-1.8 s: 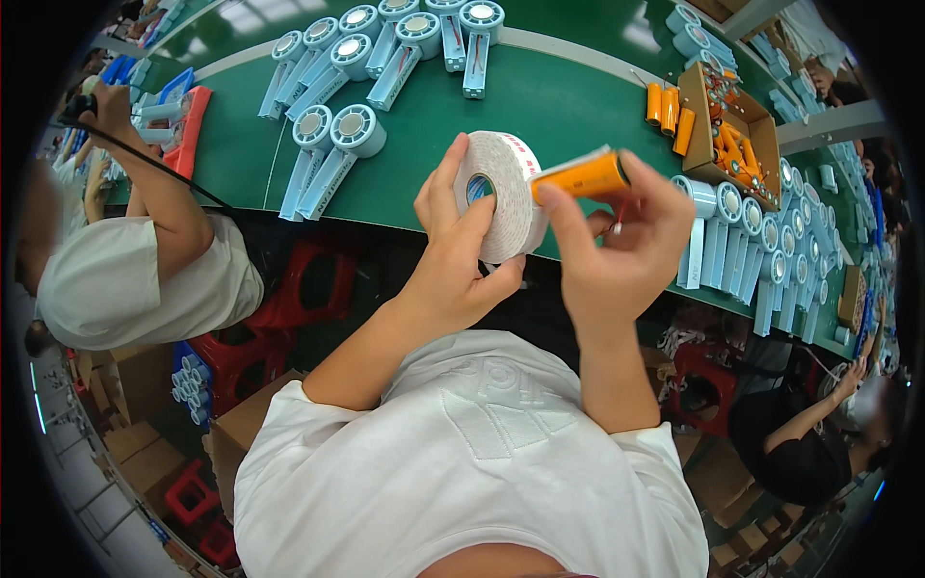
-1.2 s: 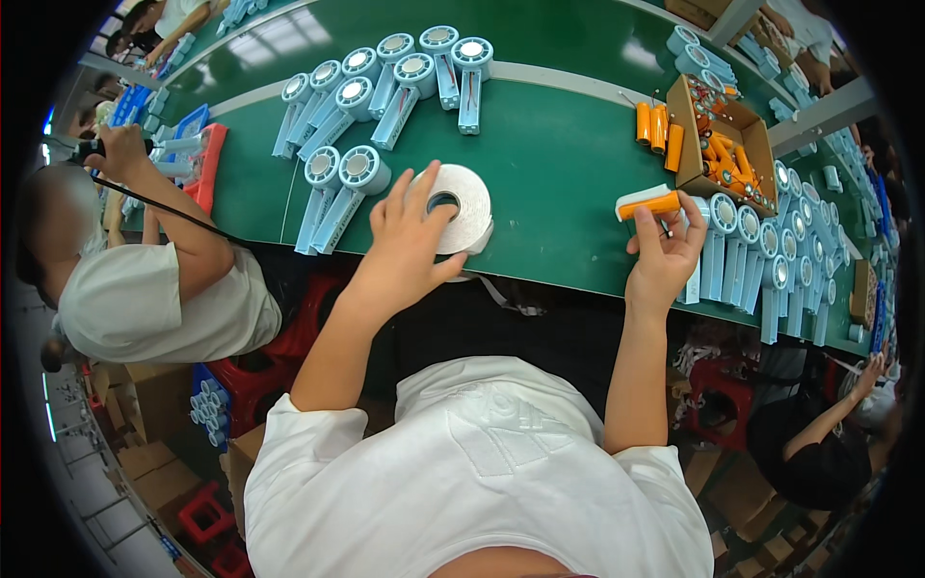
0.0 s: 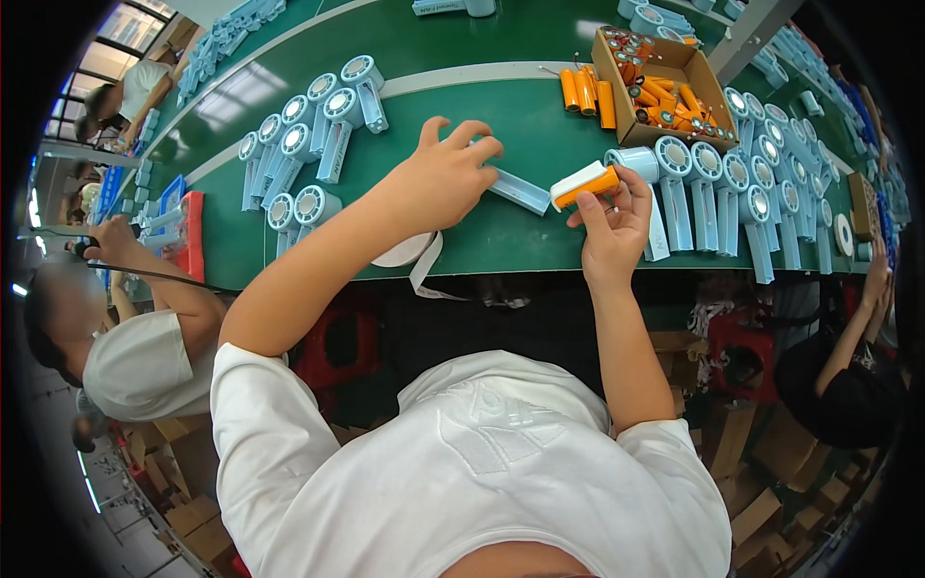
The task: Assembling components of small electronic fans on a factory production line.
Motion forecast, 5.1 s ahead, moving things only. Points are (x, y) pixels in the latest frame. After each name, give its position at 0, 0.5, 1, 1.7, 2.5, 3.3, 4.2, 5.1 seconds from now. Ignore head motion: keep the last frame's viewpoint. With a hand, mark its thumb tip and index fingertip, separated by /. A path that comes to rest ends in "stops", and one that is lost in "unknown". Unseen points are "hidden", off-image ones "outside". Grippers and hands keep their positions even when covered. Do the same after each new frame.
orange battery: (585, 186) (596, 232) (557, 238) (554, 228) (550, 218) (466, 15) (521, 1) (521, 1)
light blue fan housing: (491, 176) (520, 215) (519, 215) (513, 229) (523, 204) (450, 23) (497, 14) (497, 14)
orange battery: (585, 91) (585, 91) (585, 91) (585, 91) (585, 91) (585, 91) (545, 184) (472, 264)
left hand: (469, 180)/(474, 180) (509, 228)/(505, 230) (514, 230)/(510, 233) (512, 225)/(512, 228) (511, 231)/(524, 228) (445, 31)/(444, 16) (532, 227)/(515, 128) (486, 277)/(465, 256)
right hand: (581, 194)/(614, 164) (591, 248)/(629, 230) (578, 252)/(576, 232) (559, 239)/(538, 214) (557, 232)/(553, 227) (557, 224)/(557, 215) (554, 188)/(532, 181) (493, 274)/(486, 238)

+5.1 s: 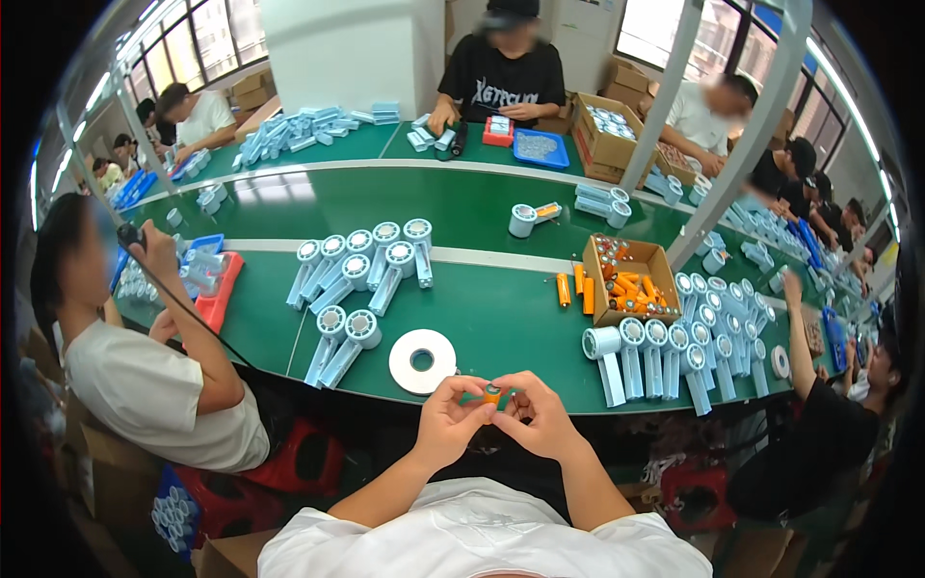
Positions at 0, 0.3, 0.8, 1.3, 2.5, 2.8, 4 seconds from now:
white double-sided tape roll: (422, 361) (422, 361) (420, 363) (447, 358) (468, 366) (470, 357) (418, 349)
orange battery: (493, 396) (495, 396) (536, 381) (502, 378) (506, 367) (513, 329) (544, 353)
left hand: (490, 413)/(478, 395) (495, 415)/(485, 391) (458, 394)/(467, 369) (452, 396)/(441, 371) (462, 407)/(457, 378) (481, 404)/(471, 376) (431, 292)/(426, 281)
right hand: (497, 410)/(498, 383) (491, 420)/(497, 393) (533, 393)/(554, 376) (511, 381)/(514, 346) (505, 374)/(508, 343) (506, 338)/(517, 308) (536, 362)/(559, 337)

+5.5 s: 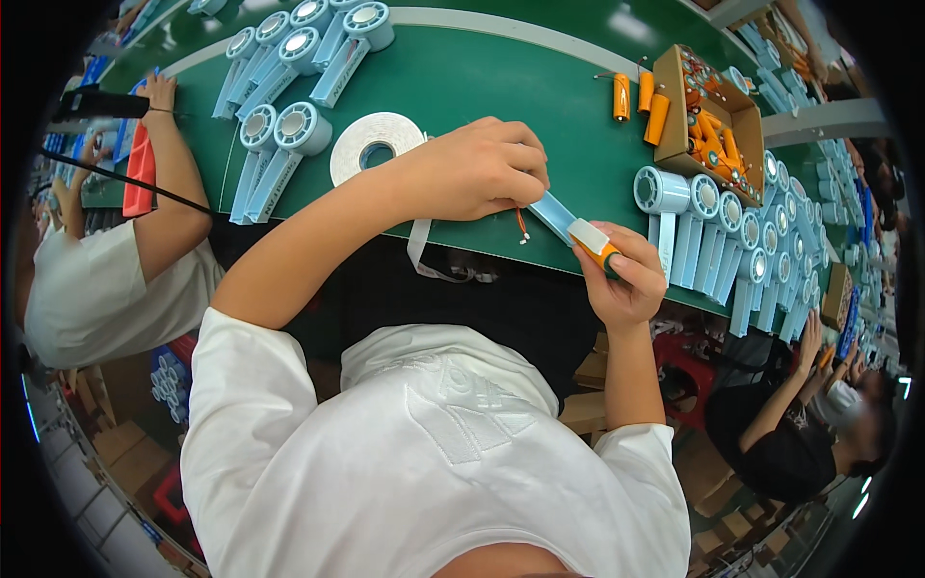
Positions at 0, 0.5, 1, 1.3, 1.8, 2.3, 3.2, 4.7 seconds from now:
orange battery: (597, 247) (542, 219) (542, 223) (543, 219) (570, 234) outside (673, 14) (673, 14)
light blue fan housing: (538, 199) (523, 194) (527, 204) (530, 199) (544, 209) outside (640, 18) (640, 18)
orange battery: (622, 95) (622, 95) (622, 95) (622, 95) (622, 95) (634, 82) (454, 208) (489, 262)
left hand: (515, 201)/(509, 199) (513, 196)/(513, 198) (521, 197)/(528, 199) (524, 201)/(529, 201) (523, 196)/(525, 193) (510, 4)/outside (474, 235)/(490, 207) (480, 285)/(496, 244)
right hand: (577, 246)/(612, 253) (559, 226)/(551, 199) (565, 227)/(554, 197) (575, 253)/(579, 227) (605, 181)/(618, 146) (596, 72)/(601, 75) (475, 220)/(479, 152) (487, 284)/(495, 258)

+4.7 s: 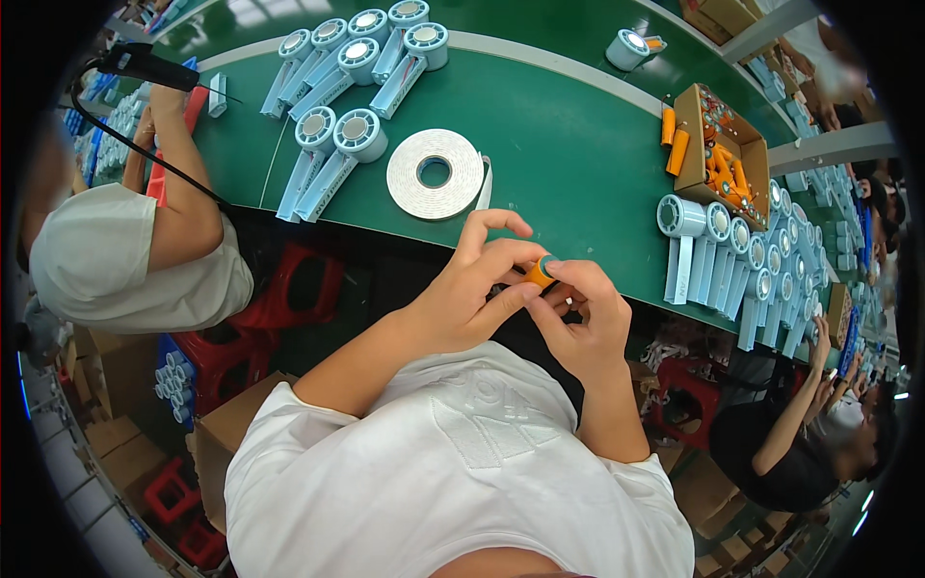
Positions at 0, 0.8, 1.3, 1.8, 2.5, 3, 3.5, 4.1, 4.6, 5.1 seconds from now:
white double-sided tape roll: (434, 173) (474, 178) (485, 140) (515, 209) (525, 206) (522, 217) (458, 175) stops
orange battery: (539, 273) (553, 214) (504, 270) (591, 228) (603, 186) (587, 177) (655, 272) (721, 317) (665, 275) (657, 279)
light blue fan housing: (679, 238) (679, 238) (679, 238) (679, 238) (679, 238) (679, 238) (679, 238) (656, 241) (589, 222) (583, 229)
left hand: (528, 295)/(545, 258) (480, 231)/(470, 194) (518, 195)/(483, 161) (494, 259)/(497, 226) (545, 256)/(530, 219) (519, 254)/(518, 226) (526, 213)/(536, 173) (626, 221)/(659, 213) (562, 205)/(566, 204) (554, 215)/(555, 213)
right hand: (532, 294)/(547, 270) (555, 226)/(569, 169) (506, 287)/(512, 233) (594, 246)/(597, 189) (572, 195)/(644, 168) (561, 182)/(621, 188) (634, 280)/(687, 272) (715, 319)/(742, 314) (658, 280)/(694, 265) (638, 285)/(684, 272)

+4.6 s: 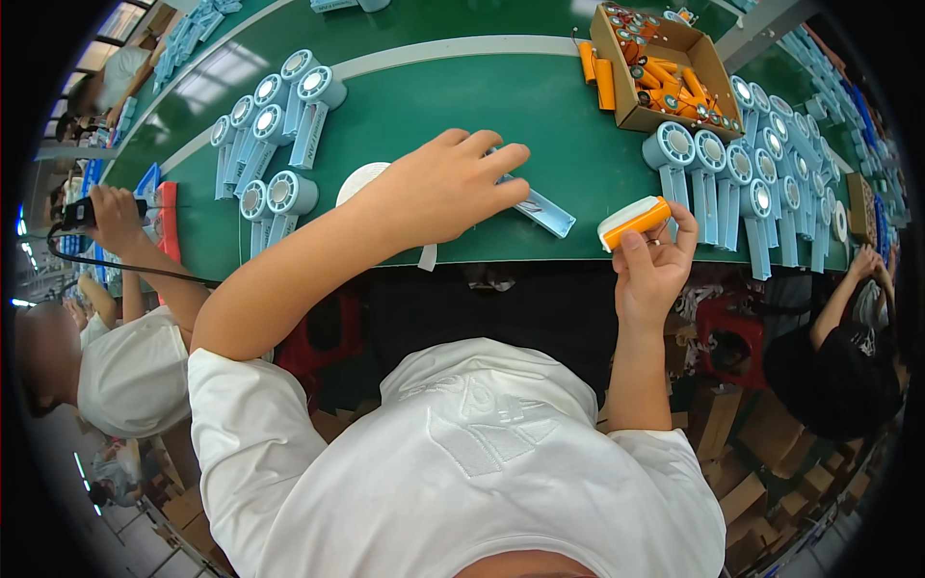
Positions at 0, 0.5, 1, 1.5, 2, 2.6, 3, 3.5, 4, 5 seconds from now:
orange battery: (634, 224) (625, 232) (590, 229) (552, 217) (540, 222) (526, 227) (524, 221) (521, 211) (516, 197) hidden
light blue fan housing: (520, 197) (521, 206) (531, 205) (524, 205) (517, 213) (514, 213) (500, 192) (499, 187) (489, 185) outside
pair of light blue fan housings: (351, 3) (351, 3) (351, 3) (351, 3) (351, 3) (351, 3) (351, 3) (351, 3) (351, 3) outside
left hand: (494, 188)/(497, 185) (493, 200)/(492, 198) (512, 205)/(505, 203) (514, 205)/(508, 207) (511, 204)/(514, 202) (515, 205)/(516, 203) (523, 223)/(505, 231) (511, 225)/(493, 227) (491, 227)/(479, 228) outside
right hand: (626, 233)/(667, 202) (605, 245)/(656, 214) (587, 242)/(627, 232) (581, 230)/(582, 210) (562, 224)/(545, 197) (563, 218)/(535, 181) (552, 223)/(539, 211) (547, 223)/(524, 199) (554, 232)/(539, 202) (543, 210)/(548, 183)

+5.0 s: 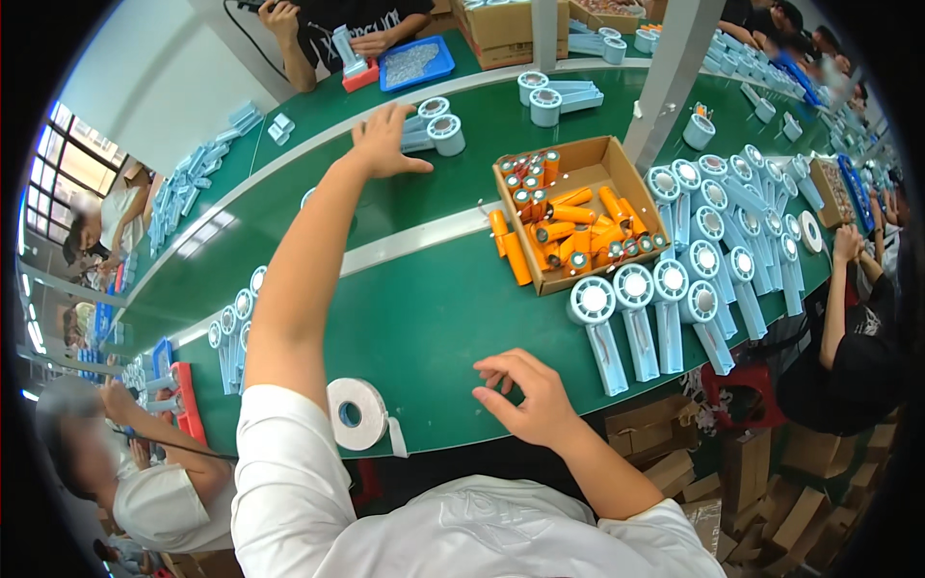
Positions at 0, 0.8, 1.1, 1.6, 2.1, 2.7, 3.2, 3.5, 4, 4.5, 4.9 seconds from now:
pair of light blue fan housings: (426, 129) (334, 292) (320, 307) stops
pair of light blue fan housings: (554, 97) (554, 97) (554, 97) (597, 96) (566, 66) (432, 281) (425, 279) (395, 303) (377, 308) stops
left hand: (418, 158)/(406, 109) (368, 306)/(327, 256) (354, 340)/(315, 302) (345, 436)/(344, 412) (354, 437)/(356, 416) (365, 410)/(358, 406) (379, 414)/(370, 412) (396, 427)/(387, 425) (413, 426)/(402, 430) stops
right hand: (479, 397)/(478, 374) (490, 388)/(488, 380) (484, 404)/(479, 390) (566, 90)/(592, 63) (536, 70)/(559, 42) (497, 293)/(443, 313) (443, 308)/(424, 245) (445, 290)/(387, 281) (506, 154)/(563, 137) (528, 139)/(579, 138) (540, 148)/(586, 140)

